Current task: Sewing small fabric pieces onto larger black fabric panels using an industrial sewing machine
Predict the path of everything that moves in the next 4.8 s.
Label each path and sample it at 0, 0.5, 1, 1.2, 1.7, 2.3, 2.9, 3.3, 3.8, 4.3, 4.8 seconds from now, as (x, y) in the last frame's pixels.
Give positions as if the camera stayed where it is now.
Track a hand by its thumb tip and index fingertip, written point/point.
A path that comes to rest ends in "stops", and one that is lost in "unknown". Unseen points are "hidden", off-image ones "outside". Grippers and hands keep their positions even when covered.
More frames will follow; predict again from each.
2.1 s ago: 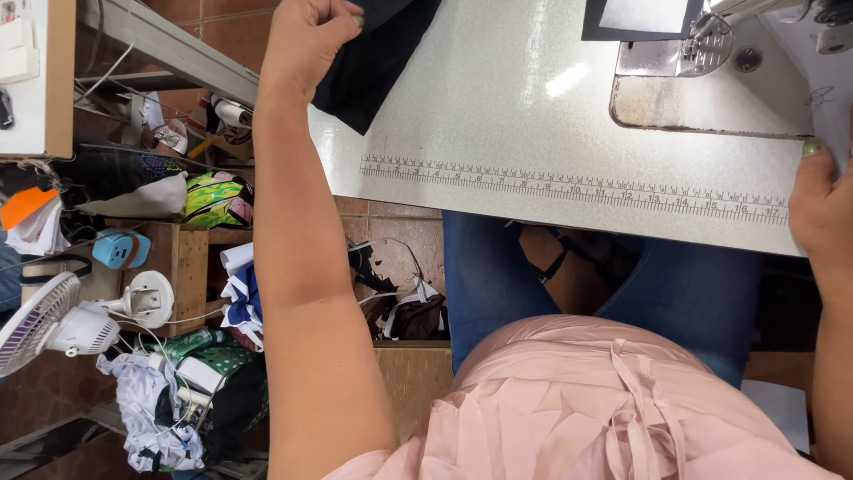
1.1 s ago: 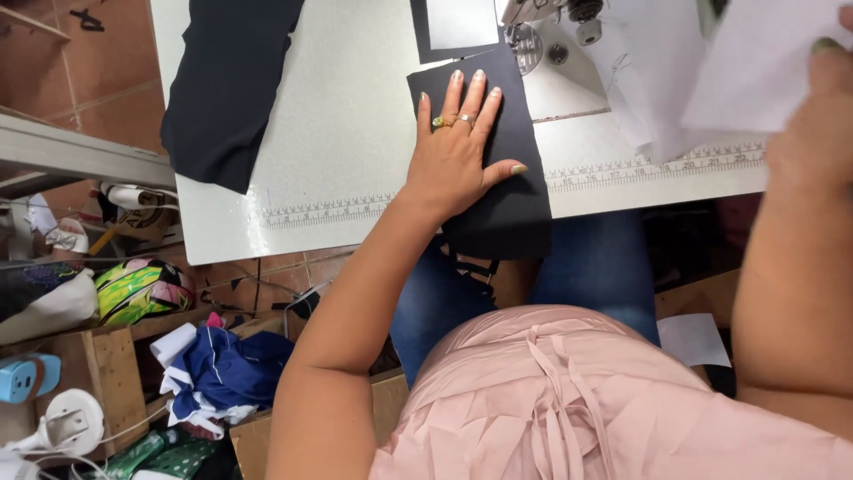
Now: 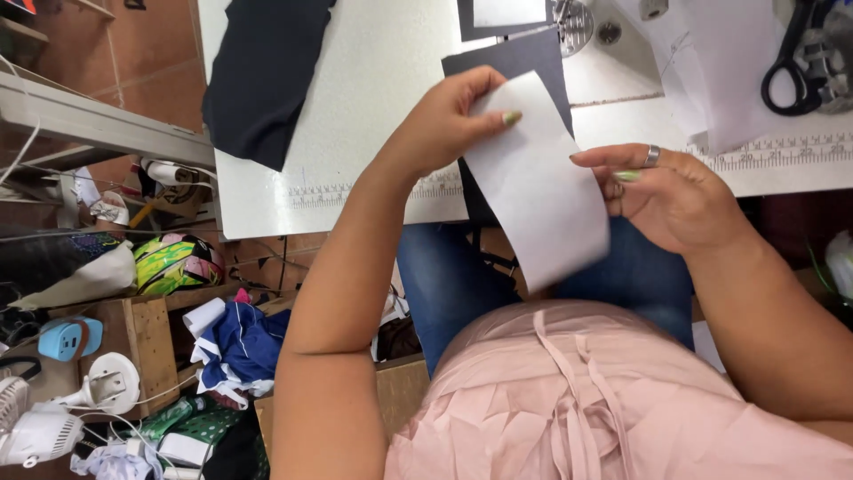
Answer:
black fabric panel: (513, 67) (513, 67) (513, 67) (513, 67) (513, 67) (582, 142) (579, 115) (575, 124) (573, 121) (566, 101) (561, 97)
white fabric piece: (536, 180) (533, 147) (543, 169) (542, 168) (543, 169) (542, 165) (554, 181) (546, 175) (539, 181) (525, 156) (525, 136)
left hand: (517, 116)/(508, 111) (516, 63)/(504, 53) (515, 85)/(507, 79) (518, 86)/(507, 76) (512, 87)/(504, 78) (559, 172)/(543, 97) (573, 178)/(554, 107) (537, 113)/(575, 89) (578, 154)/(564, 84) (567, 131)/(561, 55) (564, 118)/(555, 42)
right hand: (626, 179)/(584, 163) (569, 171)/(559, 139) (581, 195)/(566, 159) (578, 195)/(565, 159) (577, 197)/(563, 162) (611, 154)/(614, 143) (600, 174)/(580, 153) (595, 176)/(574, 175) (592, 185)/(573, 193) (602, 87)/(571, 53) (593, 124)/(581, 104)

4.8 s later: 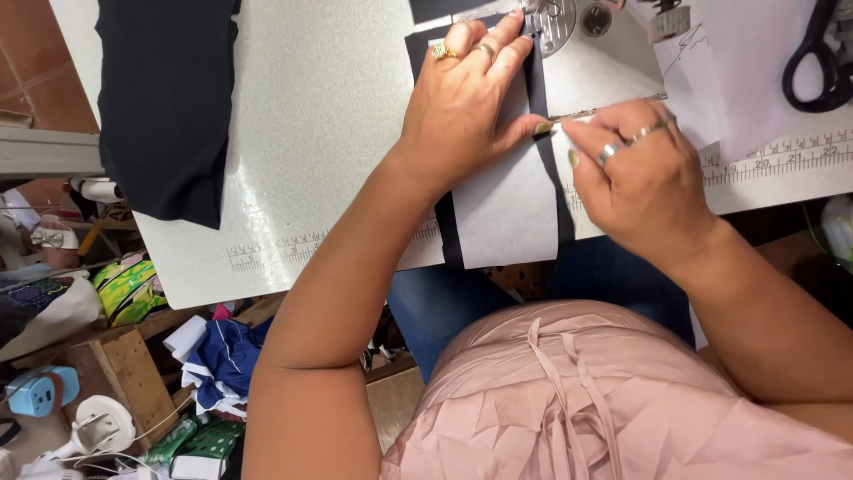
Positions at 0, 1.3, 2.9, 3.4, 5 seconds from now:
black fabric panel: (544, 140) (540, 140) (505, 170) (511, 171) (520, 106)
white fabric piece: (500, 160) (500, 167) (504, 119) (508, 105) (477, 43)
left hand: (544, 128)/(526, 38) (542, 157)/(533, 71) (513, 76)/(527, 44) (517, 101)/(528, 81) unknown
right hand: (581, 146)/(566, 124) (592, 185)/(563, 171) (581, 113)/(545, 85) (546, 170)/(554, 146) (594, 103)/(545, 91)

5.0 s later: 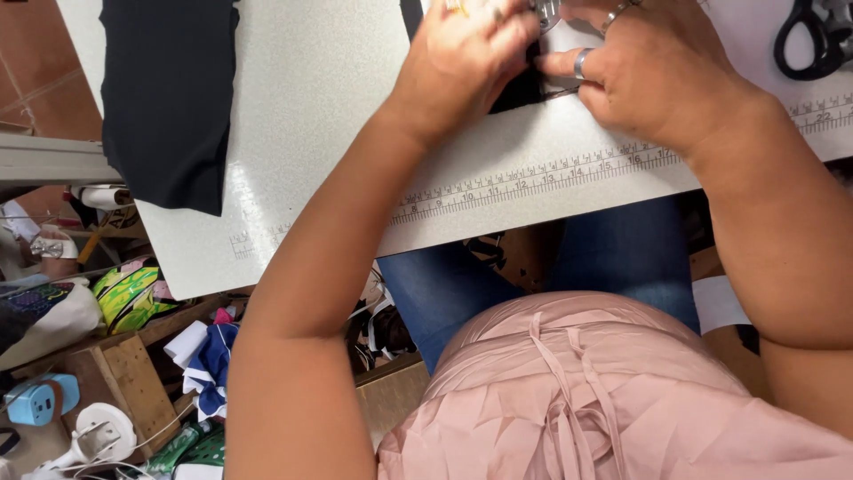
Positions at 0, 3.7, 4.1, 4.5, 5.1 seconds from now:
black fabric panel: (517, 87) (460, 39) stops
black fabric panel: hidden (517, 182) (574, 178) stops
white fabric piece: hidden (677, 151) (484, 154) (508, 163) (517, 154)
right hand: (589, 81)/(541, 71) (708, 176)/(699, 128) (543, 189)/(509, 143) (557, 225)/(534, 171) (669, 294)/(680, 298)

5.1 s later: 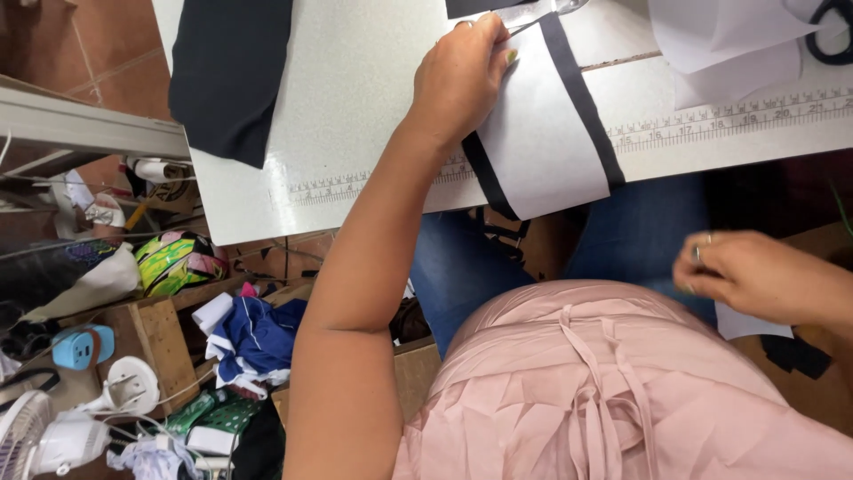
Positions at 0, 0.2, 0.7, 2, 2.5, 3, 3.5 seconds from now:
black fabric panel: (584, 104) (584, 104) (584, 104) (584, 104) (593, 67) (582, 70) (582, 60)
white fabric piece: (540, 127) (538, 129) (526, 129) (541, 136) (550, 134) (540, 148) (534, 143)
left hand: (503, 52)/(495, 56) (504, 48)/(499, 51) (507, 54)/(502, 57) (521, 80)/(527, 62) (571, 143)/(559, 61) (531, 68)/(569, 42) (569, 109)/(560, 31)
right hand: (682, 280)/(693, 285) (692, 280)/(677, 258) (577, 161)/(556, 113) (579, 160)/(576, 146) (598, 119)/(608, 116) (598, 138)/(568, 125) (603, 120)/(581, 107)

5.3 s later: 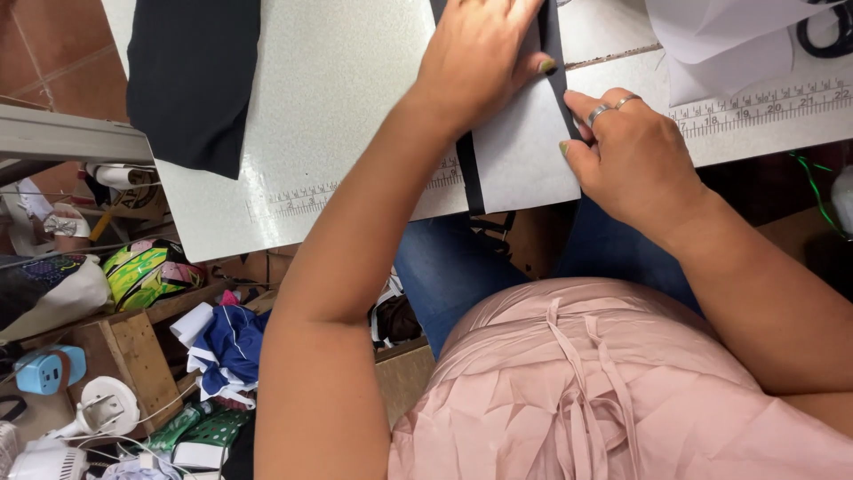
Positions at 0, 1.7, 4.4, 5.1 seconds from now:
black fabric panel: (560, 87) (526, 141) outside outside
white fabric piece: (517, 120) (514, 75) outside outside
black fabric panel: hidden hidden (171, 103) (221, 98)
right hand: (575, 147)/(568, 99) (574, 63)/(577, 61) (670, 114)/(674, 85) (659, 115)/(665, 91)

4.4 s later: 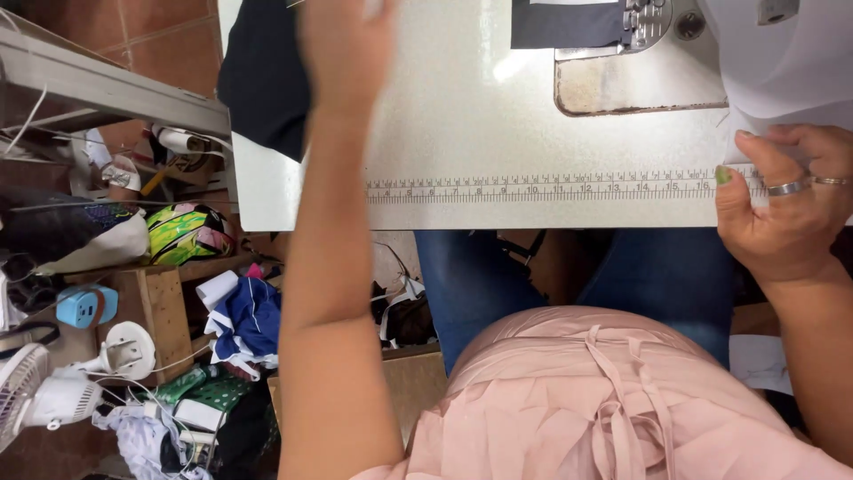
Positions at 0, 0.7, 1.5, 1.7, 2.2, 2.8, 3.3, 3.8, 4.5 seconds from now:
black fabric panel: (264, 80) (307, 82) (569, 162) (545, 138) (512, 127) (494, 195) stops
white fabric piece: hidden hidden hidden hidden hidden (690, 212) (564, 179) (554, 176) (555, 177)
left hand: outside (306, 44)/(308, 54) (566, 175)/(551, 126) (575, 106)/(560, 42) (575, 124)/(551, 70) (583, 140)/(602, 98) (539, 83)/(532, 82) (544, 68)/(530, 68) (522, 63)/(553, 76)
right hand: (734, 166)/(742, 140) (720, 166)/(730, 144) (736, 169)/(735, 151) outside unknown

